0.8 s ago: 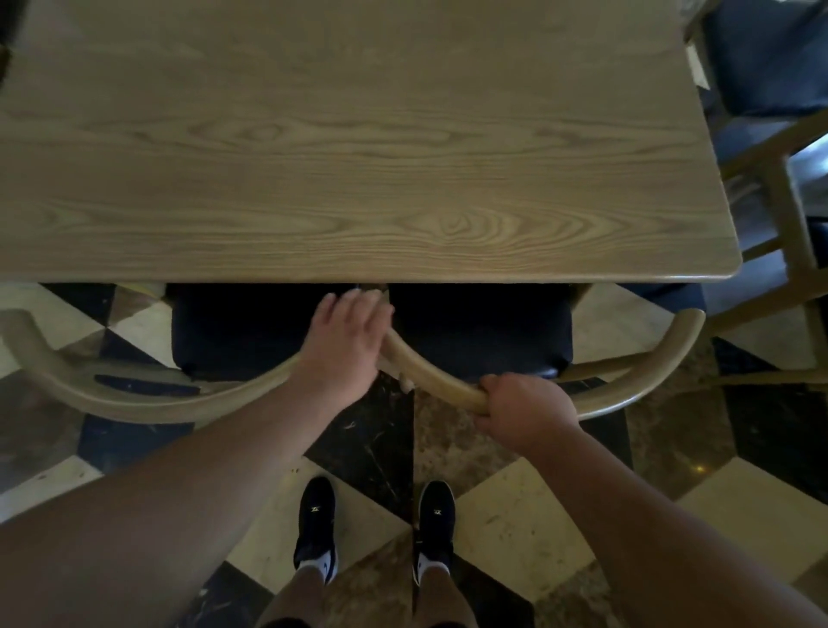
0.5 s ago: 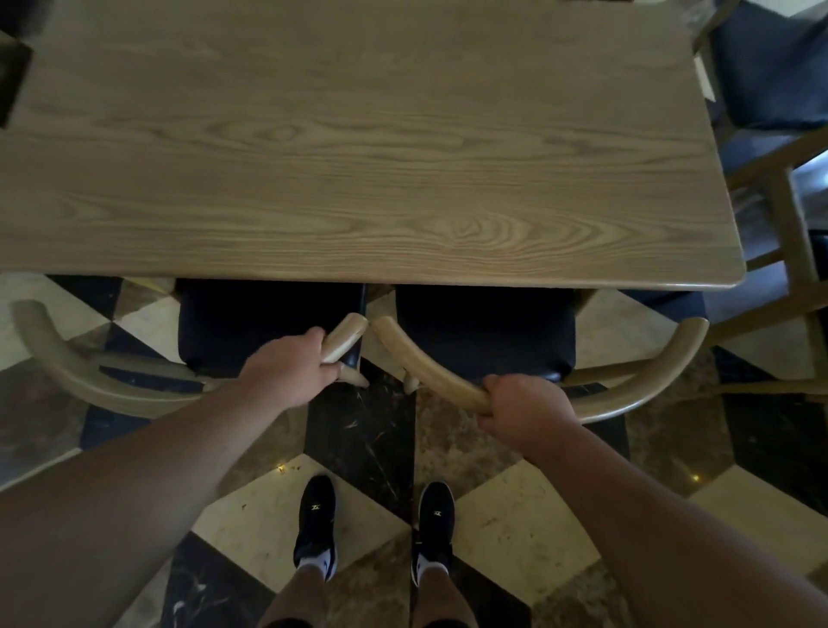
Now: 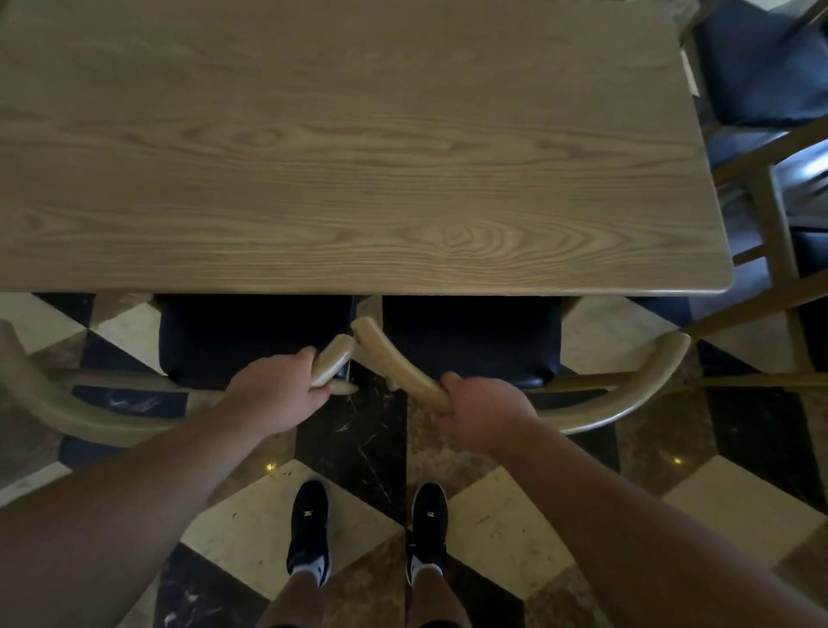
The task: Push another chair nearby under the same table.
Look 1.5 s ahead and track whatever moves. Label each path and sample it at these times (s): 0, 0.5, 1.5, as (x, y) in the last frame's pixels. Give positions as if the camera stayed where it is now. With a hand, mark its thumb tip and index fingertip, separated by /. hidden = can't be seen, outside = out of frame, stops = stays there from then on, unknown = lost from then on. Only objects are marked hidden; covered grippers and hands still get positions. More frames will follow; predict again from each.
wooden chair with curved back and black seat: (226, 352) (223, 344) (211, 338)
wooden chair with curved back and black seat: (498, 356) (485, 340) (471, 334)
right hand: (435, 412)/(445, 394) (390, 378)/(404, 370) (390, 379)/(406, 367)

